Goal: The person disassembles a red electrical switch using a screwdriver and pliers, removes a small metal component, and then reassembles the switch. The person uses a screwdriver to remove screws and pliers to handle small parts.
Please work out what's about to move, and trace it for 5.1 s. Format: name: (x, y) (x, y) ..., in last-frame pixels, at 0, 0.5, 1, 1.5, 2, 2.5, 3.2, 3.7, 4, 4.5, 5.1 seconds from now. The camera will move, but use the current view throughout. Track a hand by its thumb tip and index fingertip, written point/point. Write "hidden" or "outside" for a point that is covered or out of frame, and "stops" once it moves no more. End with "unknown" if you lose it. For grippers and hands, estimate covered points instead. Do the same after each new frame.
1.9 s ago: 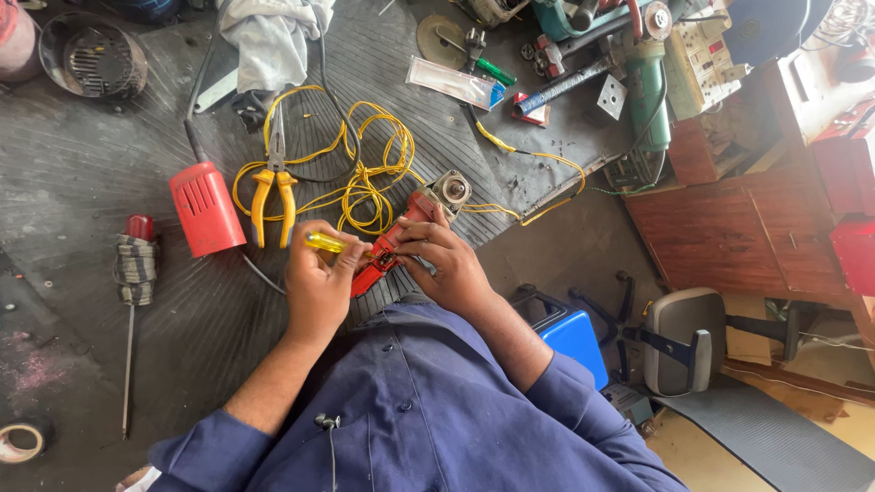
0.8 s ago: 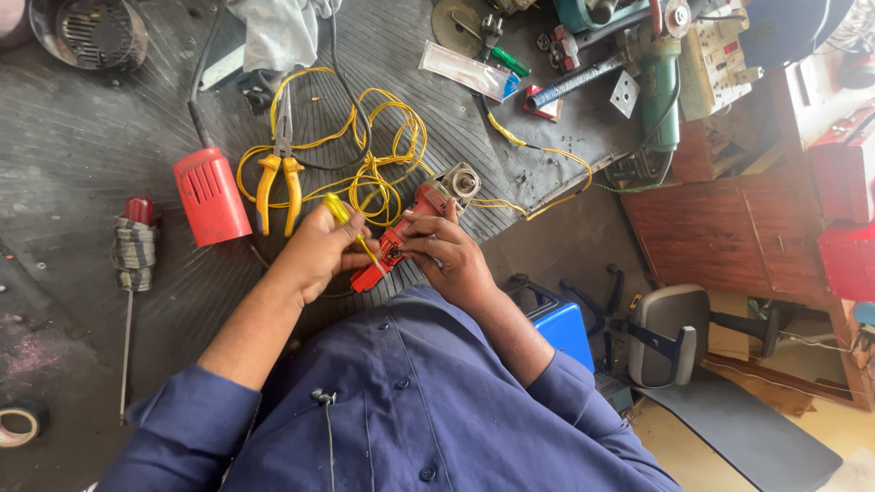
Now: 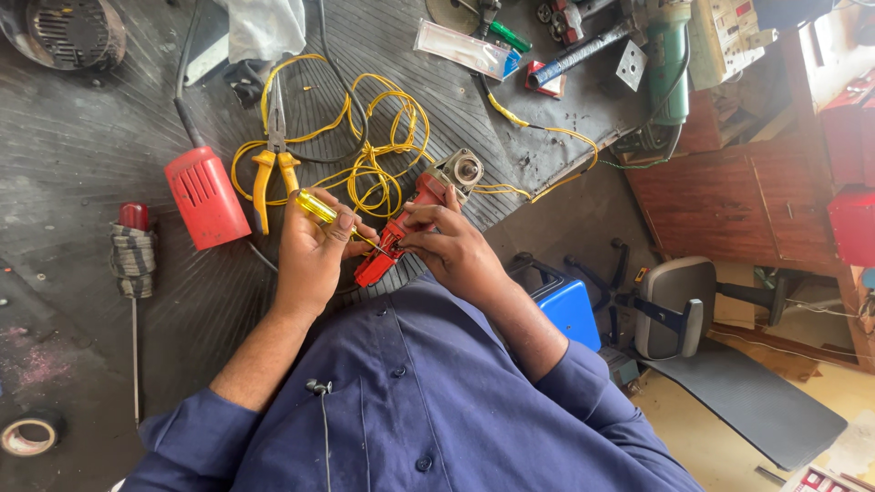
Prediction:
red angle grinder body: (417, 212) (421, 210) (424, 206) (423, 212) (424, 211) (425, 211) (419, 216) (408, 231) (402, 226) (400, 224) (409, 223)
small yellow screwdriver: (328, 216) (362, 253) (366, 235) (375, 252) (376, 260) (382, 270) (394, 274) (402, 267) (398, 254) (383, 247) (354, 289)
left hand: (358, 195)/(341, 181) (399, 245)/(386, 238) (414, 236)/(417, 217) (399, 244)/(391, 233) (396, 247)/(390, 241) (401, 251)/(392, 244) (383, 264)/(390, 250) (392, 261)/(389, 258) (371, 241)/(369, 246) (379, 247)/(358, 237) (374, 282)/(350, 276)
right hand: (407, 250)/(400, 243) (410, 247)/(408, 237) (407, 239)/(413, 227) (445, 222)/(444, 208) (443, 232)/(442, 218) (443, 236)/(444, 223) (447, 239)/(440, 226) (415, 252)/(391, 234) (405, 244)/(380, 229) (407, 243)/(378, 225) (458, 168)/(457, 163)

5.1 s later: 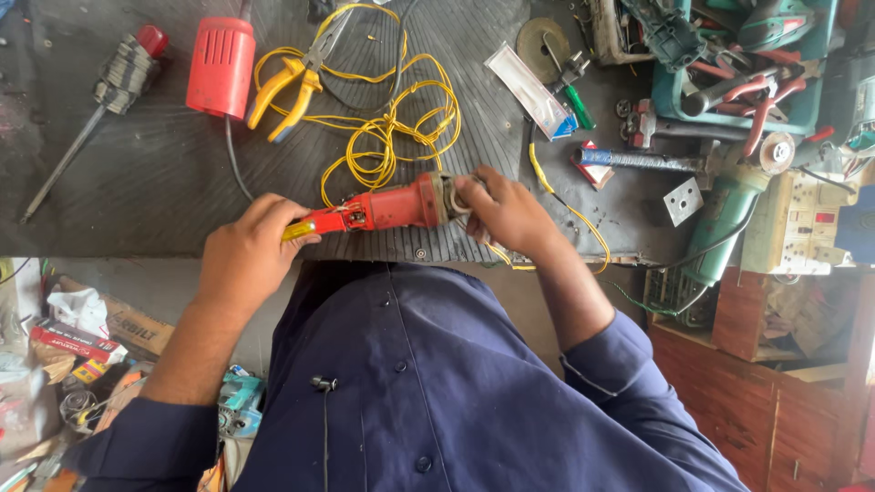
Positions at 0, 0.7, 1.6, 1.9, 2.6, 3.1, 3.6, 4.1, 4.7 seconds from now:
red angle grinder body: (387, 208) (381, 217) (395, 196) (398, 206) (389, 205) (381, 198) (377, 192) (364, 200) (358, 198)
small yellow screwdriver: (297, 231) (286, 217) (310, 214) (331, 222) (322, 207) (323, 136) (275, 141) (290, 135) (294, 163)
left hand: (319, 238)/(301, 218) (303, 228)/(298, 196) (328, 234)/(332, 189) (343, 227)/(343, 211) (335, 216)/(330, 192) (336, 145)/(358, 130) (301, 148)/(291, 125) (320, 149)/(297, 97) (330, 182)/(304, 135)
right hand: (462, 186)/(468, 187) (460, 242)/(455, 206) (404, 236)/(456, 169) (391, 233)/(450, 173) (385, 218)/(452, 166) (391, 216)/(447, 158) (390, 213)/(436, 150) (370, 227)/(385, 177) (330, 204)/(357, 175)

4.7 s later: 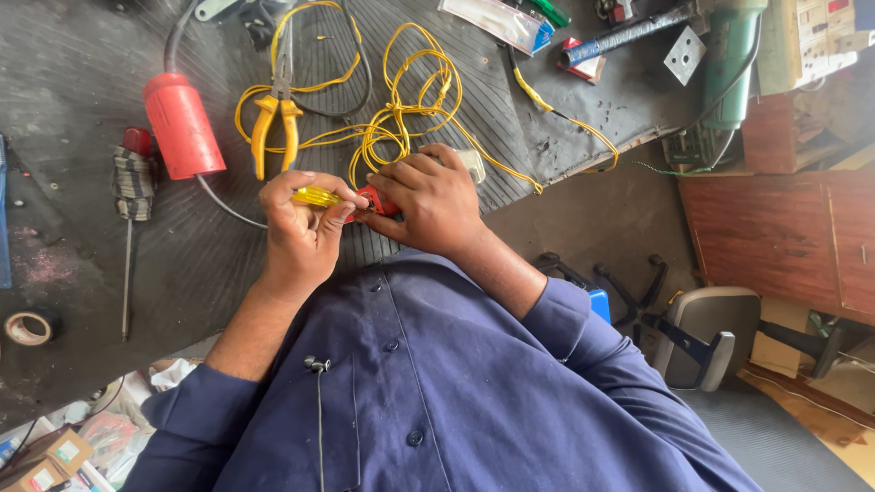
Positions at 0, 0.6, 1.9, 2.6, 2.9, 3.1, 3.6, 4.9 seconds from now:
red angle grinder body: (383, 200) (385, 201) (398, 209) (371, 213) (364, 208) (381, 196) (366, 214) (409, 175)
small yellow screwdriver: (320, 198) (343, 210) hidden (359, 206) (335, 195) (353, 200) (347, 197) (340, 192)
left hand: (355, 200)/(317, 172) (370, 216)/(345, 197) (348, 216)/(345, 206) (361, 160)/(350, 171) (335, 197)/(349, 184) (355, 201)/(373, 176) (347, 199)/(358, 153) (355, 192)/(348, 146)
right hand: (362, 217)/(373, 180) (365, 236)/(374, 181) (373, 245)/(368, 178) (360, 220)/(353, 201) (352, 210)/(360, 193) (354, 212)/(366, 197) (358, 211)/(365, 197) (352, 212)/(358, 190)

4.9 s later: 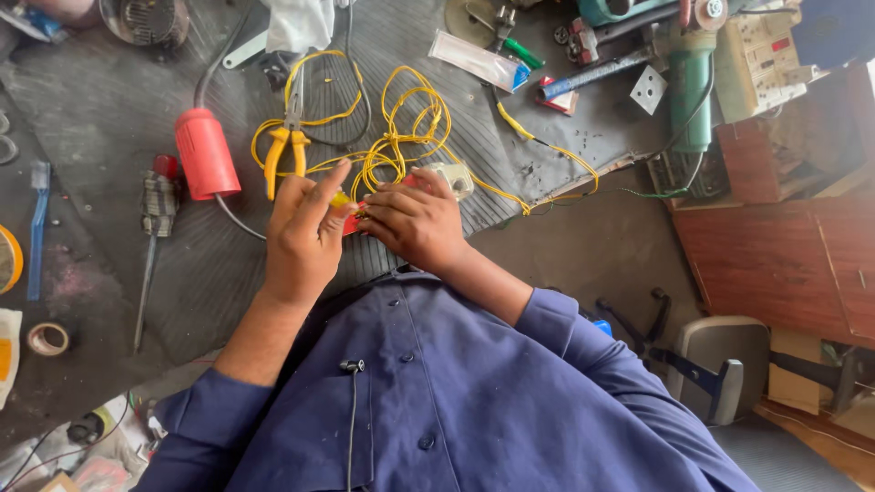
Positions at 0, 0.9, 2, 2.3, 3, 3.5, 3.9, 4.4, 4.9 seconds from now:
red angle grinder body: (402, 189) (411, 187) (411, 187) (411, 188) (364, 210) (357, 210) (354, 209) (380, 230) (384, 228)
small yellow screwdriver: (340, 201) (346, 210) (341, 202) (347, 208) (303, 212) (273, 265) (271, 270) stops
left hand: (354, 202)/(348, 160) (358, 206)/(356, 159) (367, 210)/(344, 157) (373, 211)/(369, 194) (290, 242)/(284, 234) (256, 281)/(248, 266) (241, 282)/(235, 264) (354, 244)/(354, 228) (367, 236)/(355, 225)
right hand: (351, 221)/(357, 201) (357, 220)/(362, 206) (353, 218)/(356, 201) (357, 221)/(362, 205) (353, 210)/(357, 197) (306, 155)/(311, 147) (341, 170)/(356, 163) (383, 257)/(381, 211) (379, 254)/(378, 210)

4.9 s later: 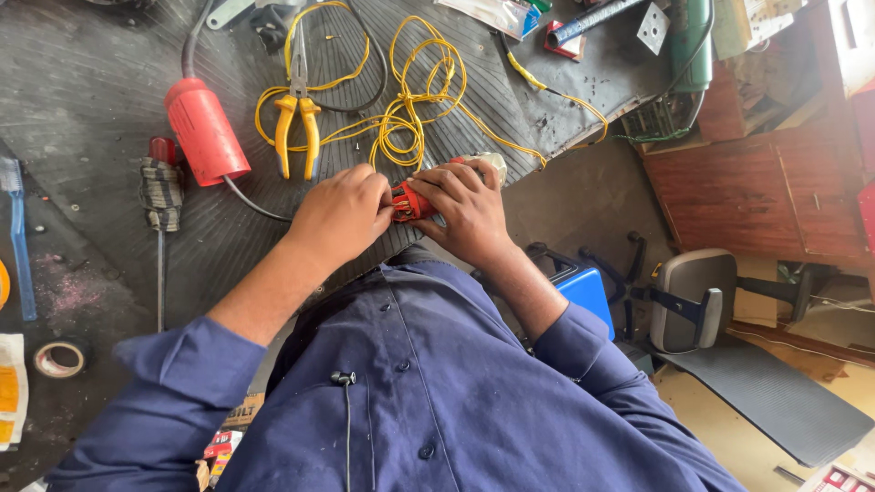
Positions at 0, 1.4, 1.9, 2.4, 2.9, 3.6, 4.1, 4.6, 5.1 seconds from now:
red angle grinder body: (417, 197) (405, 179) (400, 177) (393, 179) (386, 180) (387, 179) (392, 182) (386, 156) (382, 156)
yellow-handled long-nose pliers: (297, 104) (297, 104) (293, 102) (364, 289) (372, 270) (383, 267) (352, 275) (237, 281) (236, 278)
left hand: (400, 207)/(388, 196) (243, 262)/(236, 258) (318, 120)/(274, 99) (386, 283)/(369, 282) (393, 270)/(373, 280) (405, 257)/(389, 265) (377, 269)/(382, 265) (259, 293)/(214, 271) (351, 217)/(339, 196)
right hand: (409, 225)/(406, 178) (413, 211)/(412, 157) (396, 214)/(394, 151) (389, 231)/(380, 149) (389, 226)/(381, 157) (375, 218)/(390, 156) (397, 230)/(382, 152) (392, 174)/(384, 154) (393, 161)/(388, 149)

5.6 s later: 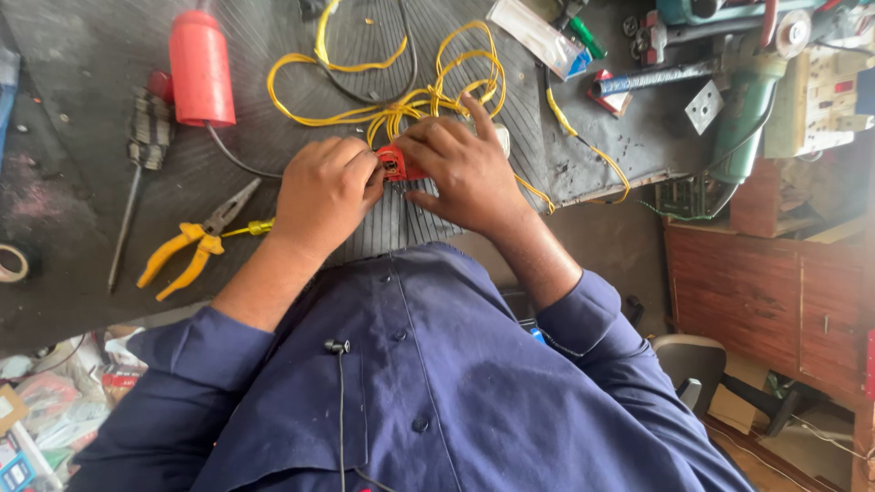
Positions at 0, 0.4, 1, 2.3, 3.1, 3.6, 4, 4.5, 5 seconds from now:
red angle grinder body: (406, 160) (413, 165) (410, 159) (409, 188) (425, 183) stops
small brass component: hidden hidden hidden (407, 219) (412, 220) (409, 217) (378, 224) (402, 246) (484, 220)
left hand: (379, 175)/(367, 173) (384, 178)/(383, 169) (378, 173)/(374, 164) (393, 222)/(392, 199) (328, 234)/(313, 226) (302, 212)/(292, 204) (292, 225)/(290, 213) (395, 248)/(392, 251) (426, 98)/(424, 63)
right hand: (414, 190)/(398, 141) (426, 188)/(409, 142) (421, 187)/(408, 134) (420, 210)/(413, 188) (420, 232)/(412, 213) (411, 235)/(402, 198) (379, 245)/(375, 209) (396, 260)/(401, 231) (476, 237)/(485, 203)

